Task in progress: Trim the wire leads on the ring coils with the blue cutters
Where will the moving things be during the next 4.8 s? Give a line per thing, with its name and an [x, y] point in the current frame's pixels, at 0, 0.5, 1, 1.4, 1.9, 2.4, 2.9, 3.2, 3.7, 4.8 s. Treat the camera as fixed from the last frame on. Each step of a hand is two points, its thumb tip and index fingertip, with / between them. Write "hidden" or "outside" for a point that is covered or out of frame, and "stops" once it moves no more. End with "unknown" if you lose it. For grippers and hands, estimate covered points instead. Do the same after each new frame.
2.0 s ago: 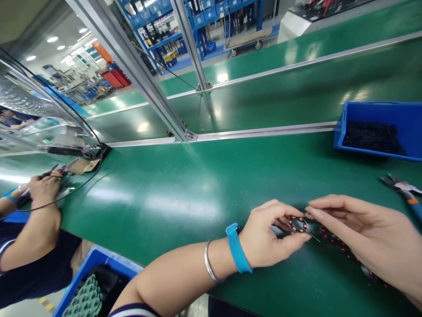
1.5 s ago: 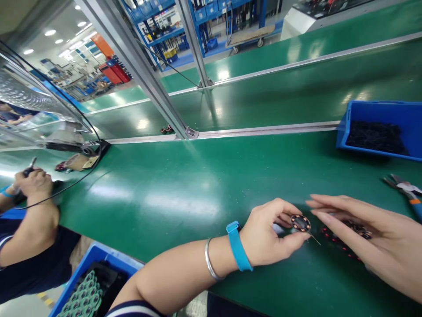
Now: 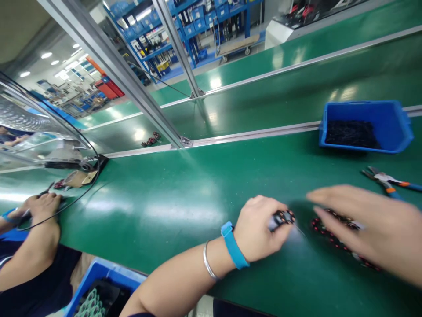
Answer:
copper-wound ring coil: [284, 217] [264, 192] stops
pink-wound ring coil: hidden [316, 223] [282, 225] [284, 223] [285, 225] [286, 224] [287, 225] [287, 226] [289, 229] [280, 191]
left hand: [288, 223]/[286, 214] [320, 244]/[318, 217] [298, 237]/[284, 223] [314, 244]/[288, 222] [315, 247]/[292, 222] [316, 246]/[289, 220] [316, 248]/[289, 222] [317, 250]/[290, 223] [312, 249]/[296, 228] [334, 223]/[337, 203]
right hand: [320, 201]/[304, 195] [326, 128]/[331, 134] [304, 204]/[300, 205] [293, 209]/[291, 210] [288, 216]/[290, 219] [299, 216]/[299, 218] [297, 213]/[297, 214] [296, 218]/[294, 219] [302, 221]/[296, 229] [327, 121]/[330, 132]

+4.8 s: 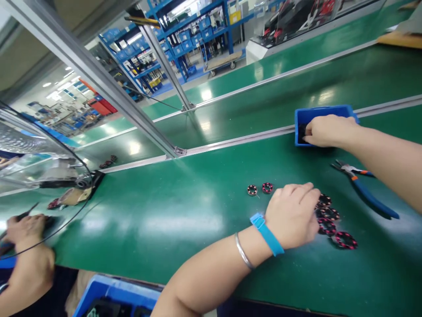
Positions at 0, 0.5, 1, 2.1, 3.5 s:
copper-wound ring coil: hidden [270, 231] [267, 222] [267, 224] [272, 229]
left hand: [315, 212]/[317, 195] [285, 240]/[278, 221] [298, 238]/[270, 220] [299, 242]/[278, 225] [299, 247]/[279, 219]

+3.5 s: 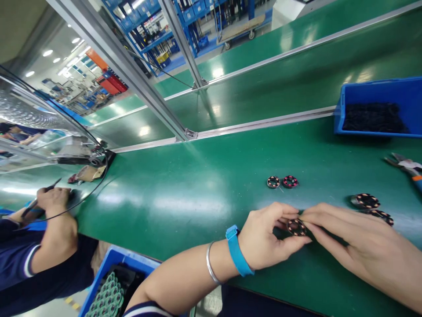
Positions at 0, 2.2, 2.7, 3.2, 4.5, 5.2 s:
copper-wound ring coil: [296, 228] [253, 179] stops
copper-wound ring coil: hidden [311, 207] [311, 208] [312, 209] [304, 213] [298, 197]
copper-wound ring coil: hidden [319, 195] [319, 195] [319, 195] [319, 195] [314, 214]
left hand: [326, 250]/[301, 216] [344, 223]/[308, 206] [345, 225]/[308, 207] [341, 224]/[308, 208] [317, 221]/[302, 214] [307, 205]/[303, 198]

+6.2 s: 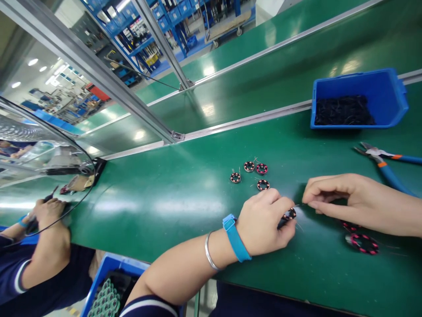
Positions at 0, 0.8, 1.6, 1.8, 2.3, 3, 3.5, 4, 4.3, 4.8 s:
copper-wound ring coil: [289, 214] [289, 214] [289, 212] [289, 212] [290, 213] [290, 214] [293, 215] [284, 207] [253, 183] [253, 183]
pink-wound ring coil: [351, 225] [351, 225] [351, 225] [351, 225] [351, 225] [351, 225] [351, 225] [351, 225] [351, 225] [301, 211]
left hand: [294, 219]/[292, 212] [295, 219]/[290, 214] [293, 220]/[293, 208] [293, 219]/[294, 205] [296, 221]/[295, 202] [295, 221]/[295, 200] [298, 223]/[289, 216] [285, 211]/[280, 204] [318, 236]/[327, 201] [310, 222]/[307, 200]
right hand: [301, 203]/[307, 213] [293, 203]/[301, 216] [296, 203]/[302, 214] [295, 203]/[300, 215] [300, 205]/[292, 212] [287, 201]/[305, 219] [296, 209]/[296, 222] [327, 156]/[313, 151] [310, 108]/[336, 107] [321, 99]/[336, 107]

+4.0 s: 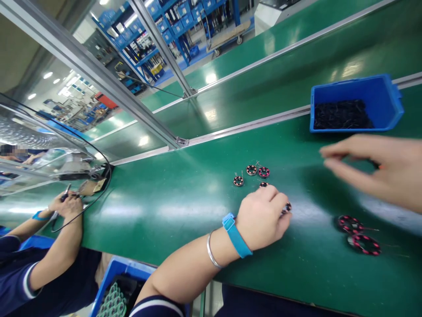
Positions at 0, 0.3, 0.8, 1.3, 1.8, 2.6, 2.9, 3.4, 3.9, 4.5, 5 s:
copper-wound ring coil: [286, 209] [255, 185] stops
pink-wound ring coil: [350, 225] [350, 225] [304, 213] [296, 212] [299, 214] [298, 215] [300, 215] [302, 220] [273, 187] stops
pink-wound ring coil: [365, 244] [365, 244] [365, 244] [365, 244] [365, 244] [365, 244] [365, 244] [367, 247] [369, 249] [315, 229] [306, 214]
left hand: [288, 213]/[283, 207] [321, 237]/[329, 203] [313, 224]/[310, 202] [305, 223]/[301, 211] [305, 227]/[305, 216] [306, 227]/[304, 217] [311, 230]/[305, 207] [309, 231]/[307, 206] [372, 265]/[370, 224] [325, 246]/[297, 221] [311, 225]/[312, 215]
right hand: [326, 158]/[313, 153] [310, 112]/[335, 110] [320, 103]/[336, 110] [313, 185]/[317, 190] [308, 198]/[313, 204] [307, 208]/[304, 212] [303, 207]/[308, 216] [306, 215]/[306, 228] [315, 168]/[311, 169] [309, 205]/[303, 202] [313, 194]/[303, 196]

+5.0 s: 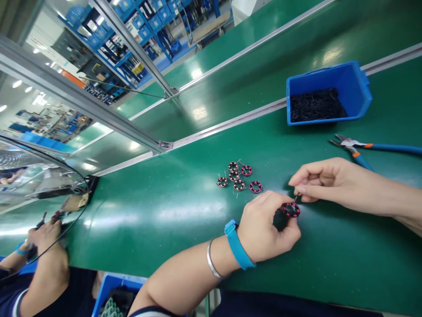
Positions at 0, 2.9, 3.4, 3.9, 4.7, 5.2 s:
pink-wound ring coil: [290, 210] [293, 208] [291, 207] [289, 210] [282, 221] [280, 217]
blue-handled cutters: [355, 148] [355, 148] [355, 148] [354, 176] [292, 187] [291, 188]
left hand: [294, 220]/[295, 210] [303, 220]/[291, 211] [296, 222]/[293, 202] [332, 241]/[281, 209] [323, 249]/[274, 220] [317, 241]/[271, 218]
right hand: [293, 191]/[286, 192] [300, 209]/[289, 215] unknown

